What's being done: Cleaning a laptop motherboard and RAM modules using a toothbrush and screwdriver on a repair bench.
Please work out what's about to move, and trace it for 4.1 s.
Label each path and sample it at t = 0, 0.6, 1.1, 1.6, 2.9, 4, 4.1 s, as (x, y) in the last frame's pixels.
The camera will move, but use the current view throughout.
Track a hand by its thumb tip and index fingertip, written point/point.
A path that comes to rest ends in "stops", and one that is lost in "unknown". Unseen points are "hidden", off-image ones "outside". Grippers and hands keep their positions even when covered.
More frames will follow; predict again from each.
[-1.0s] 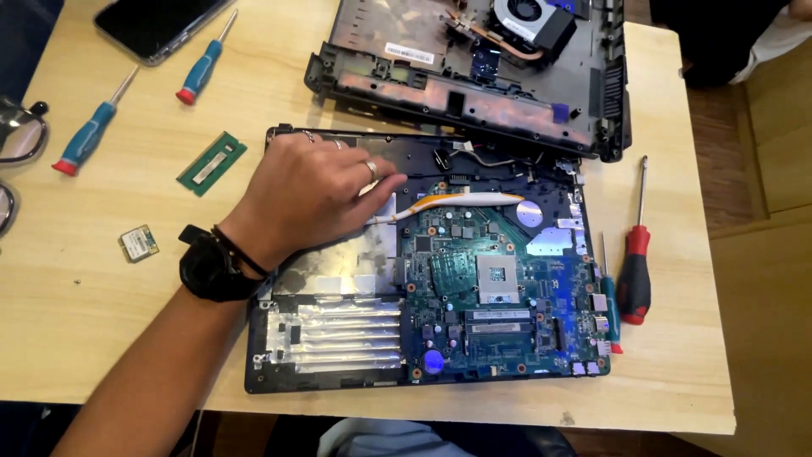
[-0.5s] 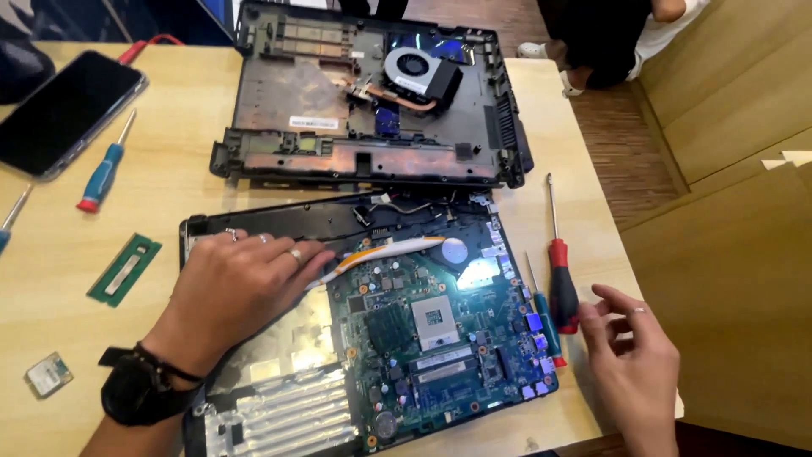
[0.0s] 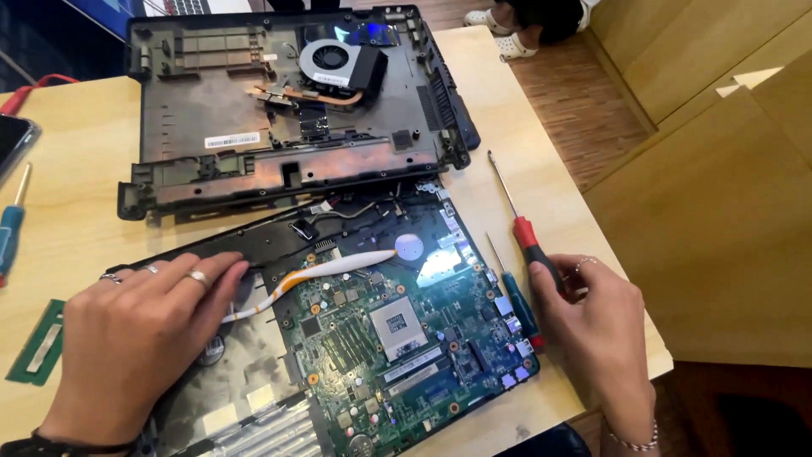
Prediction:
small teal screwdriver with red cap: (518, 302) (518, 302) (538, 290) (298, 39) outside stops
large red and black screwdriver: (530, 246) (547, 256) stops
left hand: (238, 264)/(226, 267) (281, 306)/(270, 238) (277, 289)/(258, 234) (275, 289)/(266, 227) (171, 250)/(174, 240) (215, 266)/(212, 264) (217, 267)/(212, 266)
right hand: (538, 268)/(537, 272) (539, 289)/(567, 267) (558, 316)/(556, 304) (233, 20)/outside unknown

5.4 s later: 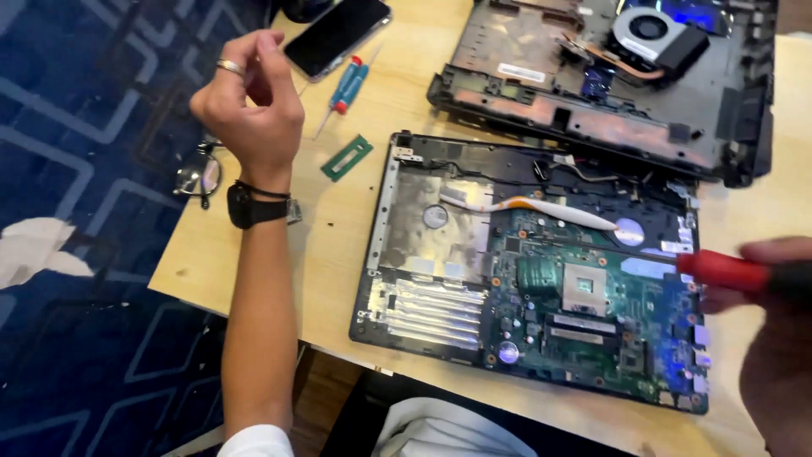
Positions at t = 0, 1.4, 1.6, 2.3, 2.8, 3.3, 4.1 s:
large red and black screwdriver: (730, 270) outside outside (798, 342) (765, 333) (727, 327) (727, 327)
green RAM module: (346, 157) (350, 162) (336, 144) (393, 123) (402, 130) (576, 378) (581, 375)
left hand: (264, 42)/(279, 43) (352, 179)/(322, 185) (340, 149)/(337, 146) (404, 132)/(385, 121) (417, 138)/(385, 131) (565, 382)/(580, 363) (558, 380)/(553, 333)
right hand: outside/(761, 251) outside outside (775, 367)/(794, 365) (735, 357)/(742, 345) (630, 446)/(667, 418) (593, 408)/(621, 361)

